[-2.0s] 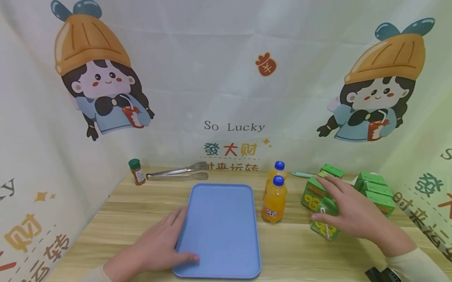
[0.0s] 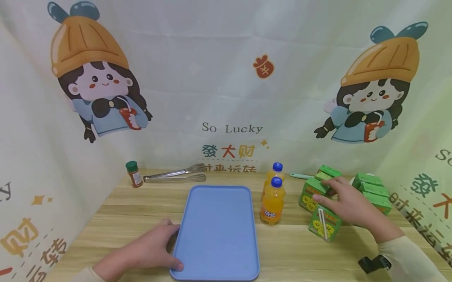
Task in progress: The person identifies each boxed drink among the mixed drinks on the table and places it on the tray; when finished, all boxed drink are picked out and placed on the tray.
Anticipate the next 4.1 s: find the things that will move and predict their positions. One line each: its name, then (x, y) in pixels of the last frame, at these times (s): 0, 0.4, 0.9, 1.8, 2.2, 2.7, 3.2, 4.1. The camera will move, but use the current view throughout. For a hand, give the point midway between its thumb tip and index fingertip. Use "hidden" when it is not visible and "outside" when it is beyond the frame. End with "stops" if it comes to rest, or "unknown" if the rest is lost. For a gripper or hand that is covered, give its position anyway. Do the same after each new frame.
green drink carton with yellow flowers: (311, 194) (311, 194) (311, 194) (311, 195) (310, 193) (312, 182) (307, 184) (241, 210)
right hand: (305, 186) (303, 182) (302, 181) (302, 183) (302, 178) (301, 170) (296, 173) (230, 196)

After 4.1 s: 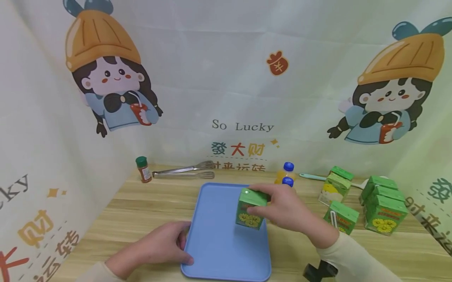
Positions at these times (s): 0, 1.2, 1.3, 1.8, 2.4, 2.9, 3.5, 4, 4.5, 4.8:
green drink carton with yellow flowers: (251, 209) (216, 186) (215, 185) (212, 185) stops
right hand: (240, 195) (208, 173) (207, 173) (205, 172) (232, 182) (293, 166) (319, 172) (322, 176) stops

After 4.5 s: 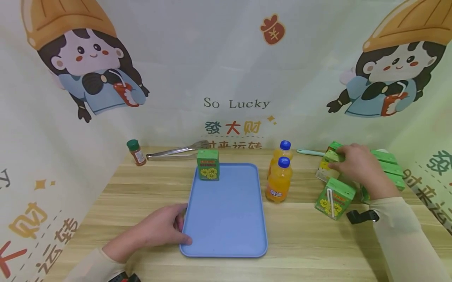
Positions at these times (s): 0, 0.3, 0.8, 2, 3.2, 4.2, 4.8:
pale green and white drink carton: (328, 167) (328, 167) (327, 168) (327, 159) (274, 133) (219, 173) (207, 180)
right hand: (321, 157) (320, 158) (318, 159) (314, 150) (261, 131) (209, 168) (200, 172)

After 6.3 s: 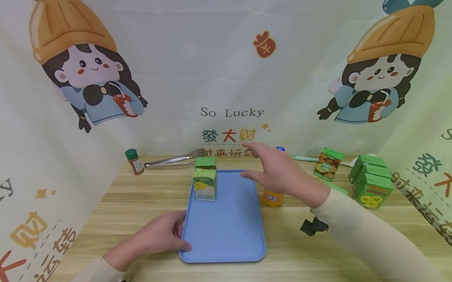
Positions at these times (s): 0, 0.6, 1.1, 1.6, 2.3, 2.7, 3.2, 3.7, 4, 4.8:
green drink carton with brown picture: (328, 164) (328, 164) (328, 164) (328, 164) (324, 164) (324, 165) (324, 165) (323, 162) (323, 153) (308, 147)
right hand: (236, 157) (273, 145) (297, 142) (305, 149) (310, 155) (310, 158) (311, 159) (312, 157) (312, 148) (301, 139)

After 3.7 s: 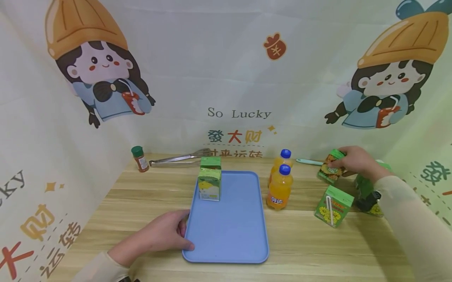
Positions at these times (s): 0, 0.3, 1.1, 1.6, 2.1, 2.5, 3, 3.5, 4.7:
green drink carton with brown picture: (332, 166) (333, 157) (323, 148) (305, 153) (258, 170) (230, 186) (215, 195) (208, 198) (207, 199)
right hand: (317, 160) (318, 151) (307, 142) (288, 150) (248, 169) (220, 182) (206, 192) (200, 193) (201, 187)

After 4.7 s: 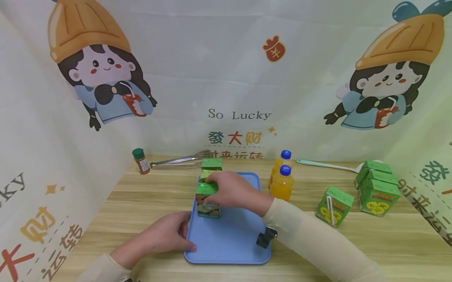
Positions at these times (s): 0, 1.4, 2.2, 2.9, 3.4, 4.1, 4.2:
right hand: (202, 188) (270, 184) (297, 187) (309, 192) (312, 194) stops

